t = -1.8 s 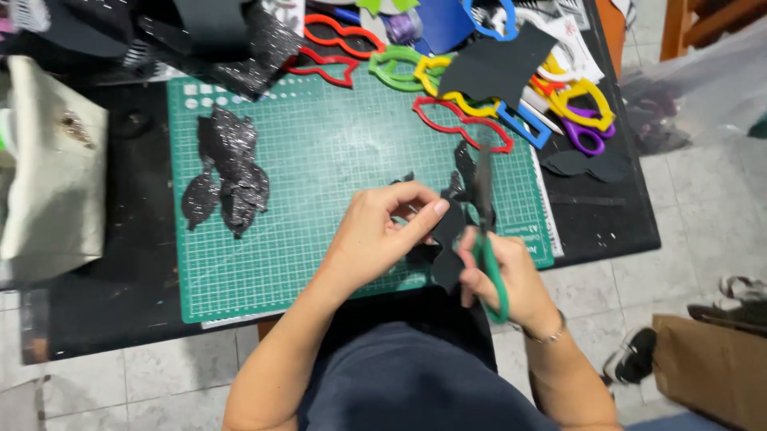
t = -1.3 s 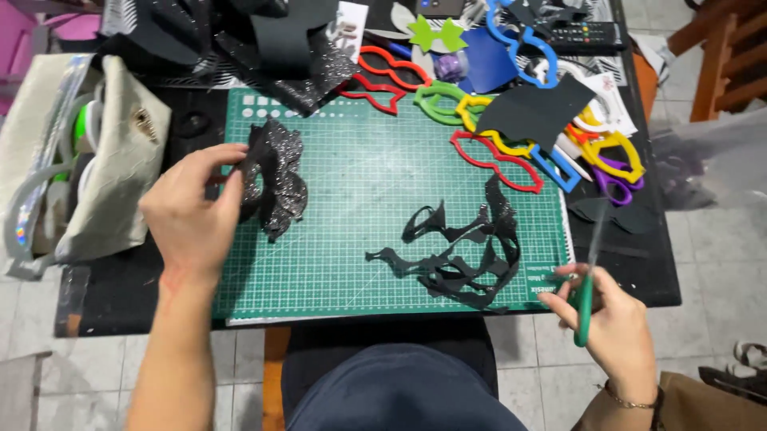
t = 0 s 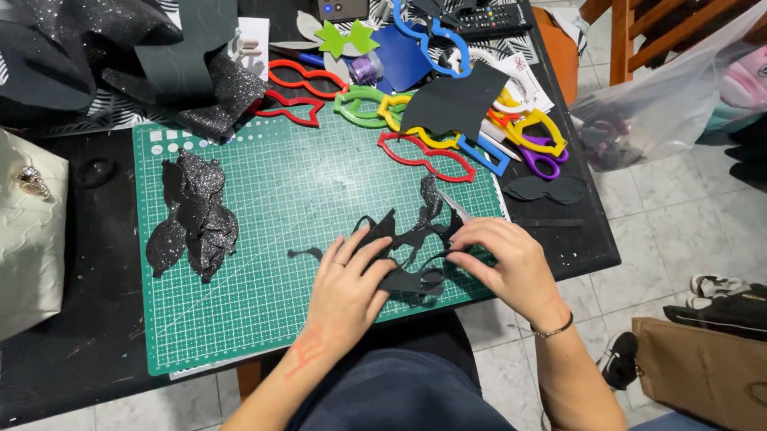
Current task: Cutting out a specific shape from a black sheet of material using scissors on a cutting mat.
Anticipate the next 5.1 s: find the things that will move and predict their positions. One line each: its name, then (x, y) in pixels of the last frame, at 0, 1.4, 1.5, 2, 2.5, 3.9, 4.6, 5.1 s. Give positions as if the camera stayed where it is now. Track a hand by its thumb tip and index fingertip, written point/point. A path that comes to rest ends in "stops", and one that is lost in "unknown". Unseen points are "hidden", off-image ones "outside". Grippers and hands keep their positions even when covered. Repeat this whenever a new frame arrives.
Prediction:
green-handled scissors: (465, 218) (496, 249) stops
bunch of black offcut scraps: (407, 249) (386, 246) (379, 250) (369, 268) (381, 319) outside stops
left hand: (389, 283)/(393, 267) (341, 243)/(360, 257) (334, 243)/(361, 248) (318, 256)/(356, 257) (384, 357)/(380, 349) (302, 321)/(313, 314) (136, 35)/outside outside
right hand: (448, 253)/(452, 251) (401, 293)/(414, 221) (393, 301)/(402, 238) (382, 310)/(398, 265) (368, 308)/(345, 294) outside (260, 154)/(287, 182) (244, 170)/(272, 197)

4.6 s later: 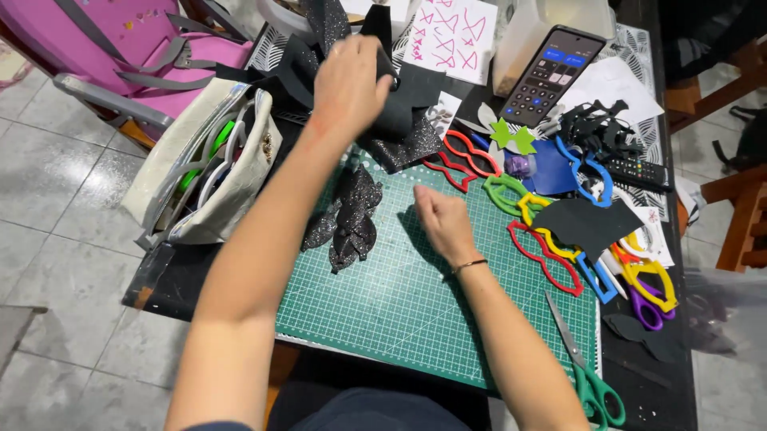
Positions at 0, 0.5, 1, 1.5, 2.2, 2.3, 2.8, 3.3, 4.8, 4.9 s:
long black strip of material: (378, 36) (383, 4) (437, 81) (472, 224) (458, 290) (455, 291) (449, 275) (450, 269) (454, 285) (454, 285)
pile of black glitter bow cutouts: (350, 218) (350, 218) (350, 218) (350, 218) (350, 218) (350, 218) (353, 204) (344, 192) (336, 187) (336, 187)
left hand: (387, 80)/(377, 50) (362, 29)/(367, 26) (454, 2)/outside (465, 113)/(518, 118) (474, 238)/(475, 242) (472, 238)/(453, 254) (388, 231)/(322, 175) (352, 219)/(325, 180) (389, 374)/(400, 358) (394, 392)/(405, 377)
right hand: (418, 191)/(423, 221) (406, 199)/(411, 228) (459, 212)/(473, 131) (480, 360)/(474, 324) (486, 389)/(475, 370) (483, 391)/(474, 370) (501, 380)/(496, 354) (449, 362)/(446, 330) (519, 415)/(527, 390) (525, 416)/(530, 394)

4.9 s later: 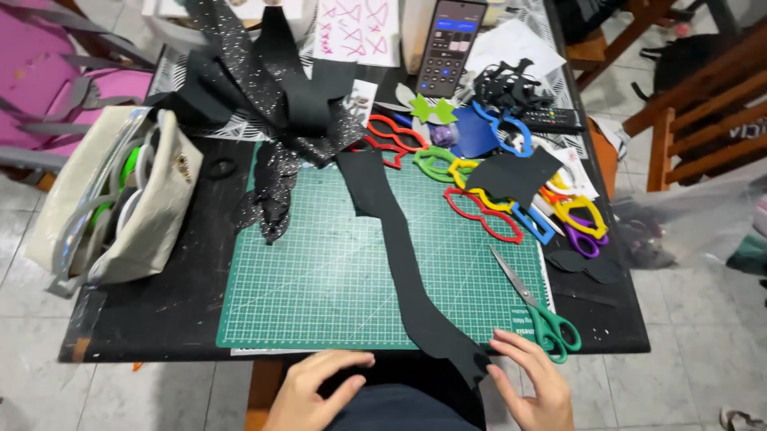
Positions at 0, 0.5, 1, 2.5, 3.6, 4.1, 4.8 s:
green-handled scissors: (533, 305) (533, 305) (533, 305) (555, 296) (465, 328) (463, 331) (463, 335)
long black strip of material: (403, 261) (403, 261) (406, 278) (398, 235) (402, 237) (404, 238) (413, 239)
left hand: (363, 376)/(372, 359) (407, 394)/(422, 379) (457, 385)/(467, 390) (438, 271)/(432, 273) (443, 278)/(445, 282) (444, 289)/(443, 294) (447, 292)/(448, 296)
right hand: (492, 365)/(491, 343) (485, 368)/(490, 349) (502, 380)/(502, 368) (514, 312)/(518, 311) (464, 362)/(452, 356) (462, 370)/(449, 362) (464, 373)/(451, 362)

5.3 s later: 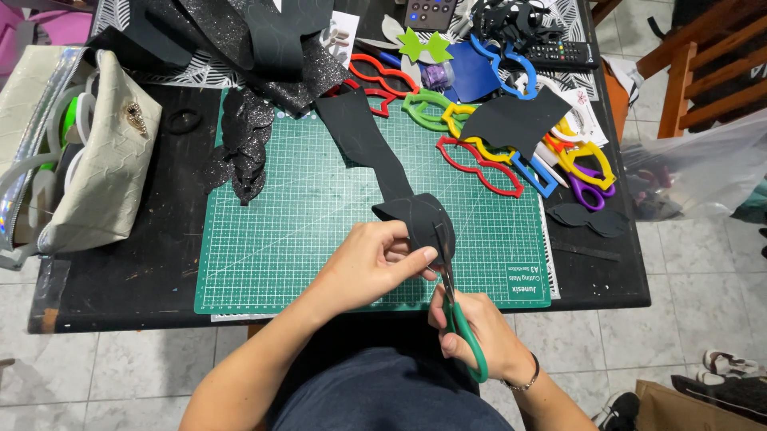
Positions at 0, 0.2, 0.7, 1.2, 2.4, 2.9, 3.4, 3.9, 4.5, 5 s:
long black strip of material: (398, 195) (398, 195) (398, 191) (398, 193) (399, 193) (400, 194) (401, 194) (405, 197) (411, 204) (416, 209)
left hand: (434, 254)/(436, 259) (434, 253)/(424, 254) (438, 251)/(414, 229) (438, 259)/(417, 237) (438, 262)/(407, 240) (437, 264)/(396, 251) (434, 267)/(399, 248) (434, 269)/(411, 241) (432, 274)/(419, 235) (430, 274)/(424, 224)
right hand: (444, 340)/(442, 330) (444, 339)/(443, 330) (452, 340)/(437, 328) (457, 339)/(436, 328) (457, 339)/(448, 334) (460, 342)/(441, 330) (458, 340)/(454, 338) (462, 345)/(443, 335) (456, 345)/(458, 344) (464, 346)/(450, 339)

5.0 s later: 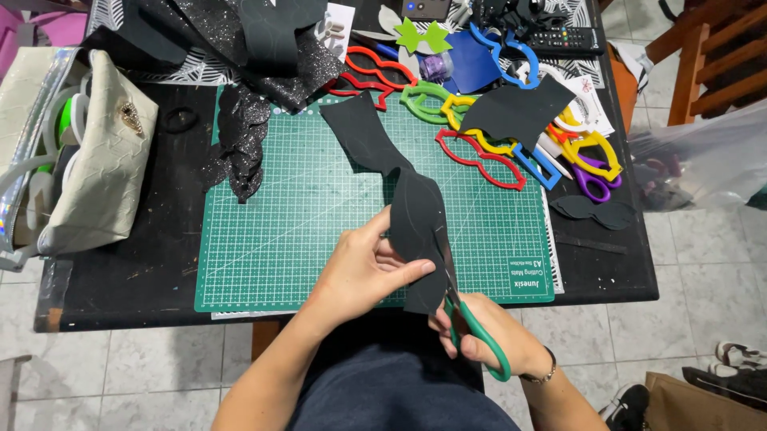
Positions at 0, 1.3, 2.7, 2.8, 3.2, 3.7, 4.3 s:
long black strip of material: (415, 204) (425, 212) (424, 221) stops
left hand: (429, 269)/(423, 218) (429, 276)/(430, 224) (426, 269)/(410, 201) (428, 271)/(411, 202) (428, 274)/(410, 205) (426, 275)/(417, 210) (433, 260)/(414, 203)
right hand: (463, 342)/(451, 334) (474, 346)/(463, 334) (437, 349)/(448, 368) (433, 346)/(441, 361) (431, 342)/(434, 346) (436, 348)/(448, 360) (427, 335)/(440, 331)

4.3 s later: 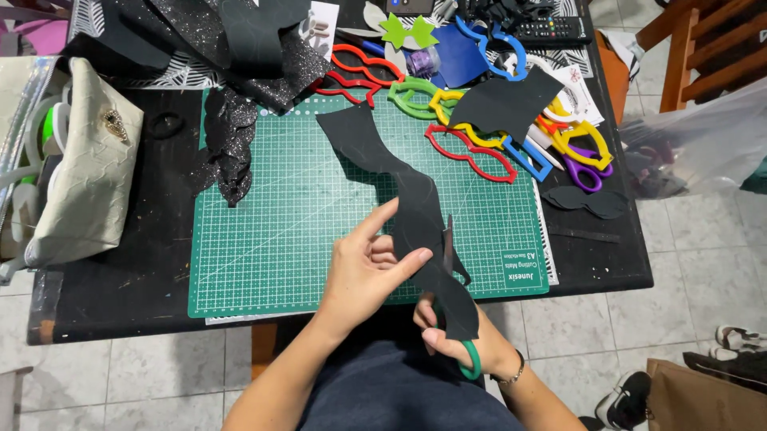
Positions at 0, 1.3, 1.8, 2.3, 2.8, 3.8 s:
long black strip of material: (417, 215) (414, 224) (416, 224) (411, 225) (413, 226) (418, 232)
left hand: (425, 256)/(404, 200) (423, 263)/(402, 207) (424, 267)/(402, 210) (418, 260)/(397, 206) (418, 266)/(402, 204) (416, 276)/(410, 198)
right hand: (421, 332)/(435, 327) (422, 332)/(435, 328) (425, 330)/(435, 337) (419, 337)/(429, 345) (427, 333)/(433, 336) (433, 332)/(434, 332)

